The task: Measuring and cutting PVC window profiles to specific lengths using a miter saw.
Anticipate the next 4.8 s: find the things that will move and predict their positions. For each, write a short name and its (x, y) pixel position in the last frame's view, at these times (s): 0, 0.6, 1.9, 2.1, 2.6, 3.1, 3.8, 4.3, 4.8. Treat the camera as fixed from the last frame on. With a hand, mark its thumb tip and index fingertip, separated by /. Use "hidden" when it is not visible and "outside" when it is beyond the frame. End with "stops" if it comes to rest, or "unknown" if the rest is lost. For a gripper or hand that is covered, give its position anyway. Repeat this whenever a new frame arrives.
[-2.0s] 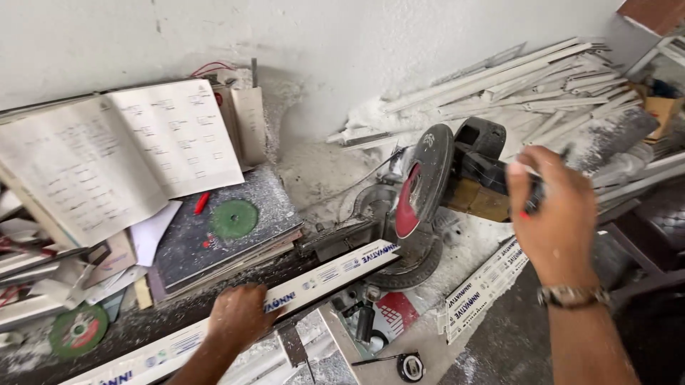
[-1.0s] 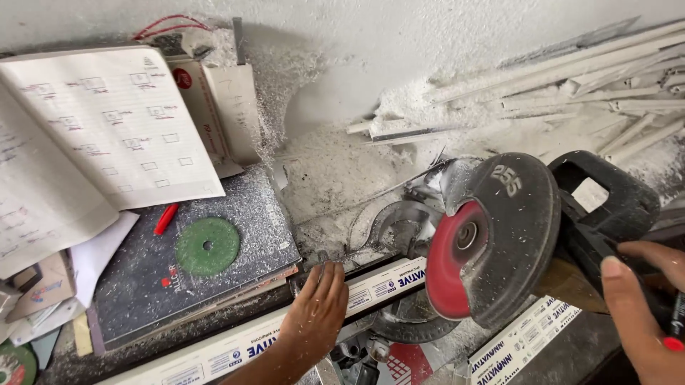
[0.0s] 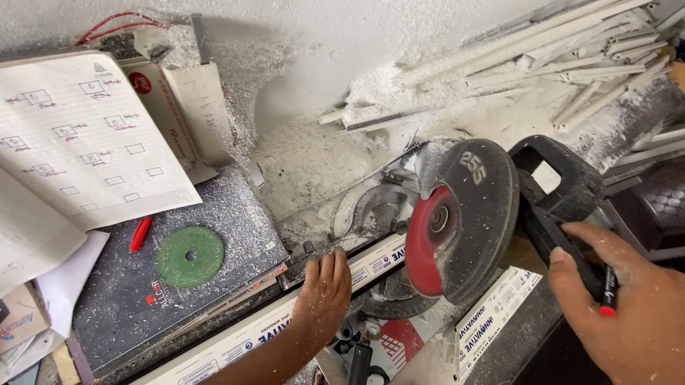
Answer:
long white PVC profile with printed film: (278, 319) (271, 325) (262, 335) (258, 334) (260, 334) (261, 333) (262, 333) (261, 333) (255, 339)
miter saw with red blade: (498, 219) (491, 231) (487, 235) (483, 237) (475, 244) (471, 247) (466, 249) (458, 251) (593, 239)
black marker with red end: (609, 291) (583, 311) (561, 330) (550, 338) (523, 353) (500, 364) (488, 370) (470, 368) outside
left hand: (335, 301)/(340, 262) (338, 297)/(338, 261) (341, 299)/(340, 260) (341, 298)/(339, 262) (342, 297)/(340, 261) (343, 296)/(339, 262) (343, 297)/(340, 263) (344, 295)/(341, 261) (349, 291)/(340, 259)
right hand: (554, 258)/(576, 235) (542, 270)/(566, 253) (531, 285)/(550, 268) (526, 293)/(545, 274) (505, 311)/(521, 285) (488, 322)/(507, 293) (472, 326)/(500, 306) (458, 332)/(479, 310) outside

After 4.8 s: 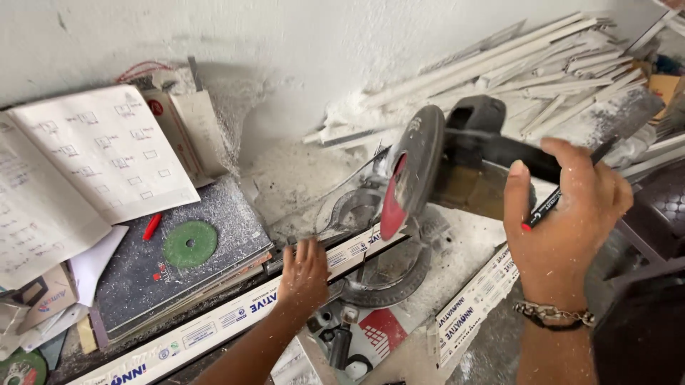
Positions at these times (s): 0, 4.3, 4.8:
long white PVC profile with printed film: (241, 313) hidden outside
left hand: (324, 274)/(315, 246) outside outside

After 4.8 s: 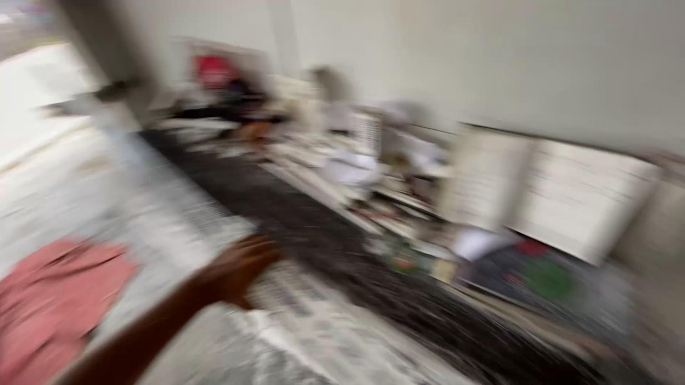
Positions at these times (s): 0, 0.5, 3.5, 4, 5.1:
long white PVC profile with printed film: (289, 299) hidden outside stops

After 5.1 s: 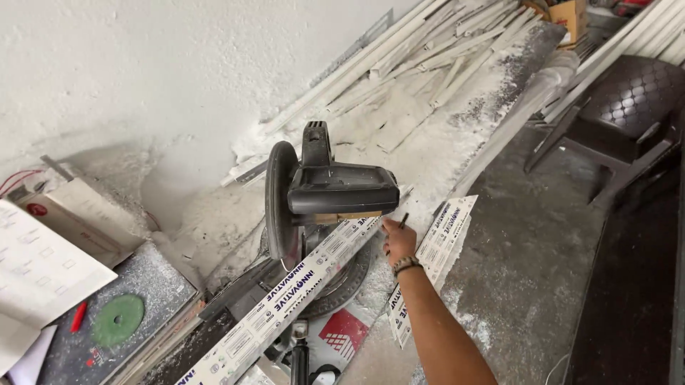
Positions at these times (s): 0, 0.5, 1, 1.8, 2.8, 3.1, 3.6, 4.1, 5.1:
long white PVC profile with printed film: (284, 299) (284, 299) (284, 299) (284, 299) (284, 299) (284, 299) (284, 299) (284, 299) outside
black marker with red end: (402, 222) hidden hidden (319, 350) (313, 353) (311, 353) (340, 358) (357, 346) hidden
right hand: (387, 219)/(383, 222) (396, 207)/(398, 211) (398, 220)/(391, 227) (293, 351)/(289, 348) (288, 349)/(283, 347) (287, 349)/(283, 346) (313, 360)/(310, 364) (345, 332)/(325, 327) outside

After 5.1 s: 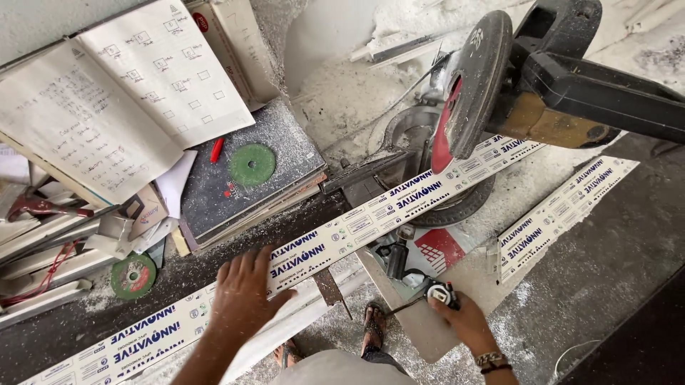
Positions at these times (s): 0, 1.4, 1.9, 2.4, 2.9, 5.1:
long white PVC profile with printed film: (289, 262) (322, 215) (323, 217) (335, 211) (339, 202) (265, 256)
miter saw with red blade: (519, 91) (513, 71) (520, 72) (514, 84) (507, 90) (479, 132)
black marker with red end: hidden (599, 18) (614, 13) (592, 48) (592, 54) (526, 135)
left hand: (297, 291)/(274, 244) (366, 224)/(335, 169) (379, 213)/(356, 170) (381, 210)/(381, 175) (378, 211)/(375, 180) (368, 213)/(371, 188)
right hand: (434, 299)/(442, 304) (591, 23)/(605, 26) (595, 26)/(605, 22) (566, 46)/(589, 41) (564, 47)/(584, 42) (529, 124)/(546, 137)

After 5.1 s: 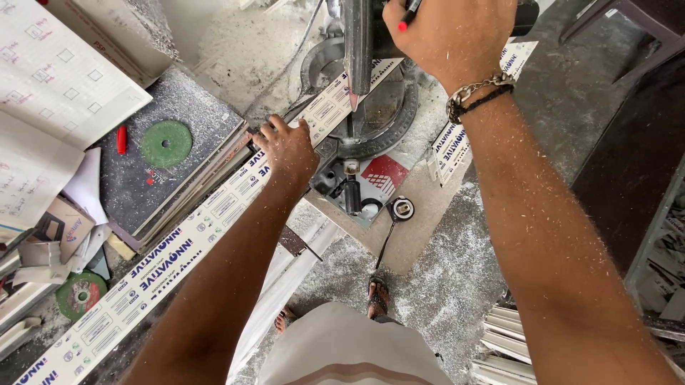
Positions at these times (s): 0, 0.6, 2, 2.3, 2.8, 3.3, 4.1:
long white PVC profile with printed film: (209, 222) (209, 222) (253, 184) (252, 182) (237, 201) (219, 214) (249, 190)
miter saw with red blade: (380, 37) (379, 49) (391, 42) (392, 44) outside outside outside
black marker with red end: (409, 15) (409, 38) (398, 108) (400, 109) outside outside outside
left hand: (304, 155)/(300, 129) (306, 154)/(302, 131) (307, 157)/(298, 121) (310, 159)/(298, 121) (306, 157)/(300, 124) (301, 154)/(301, 123) (305, 167)/(285, 132)
right hand: (407, 2)/(426, 12) (408, 15)/(421, 15) (391, 76)/(403, 54) (390, 82)/(403, 59) outside outside outside

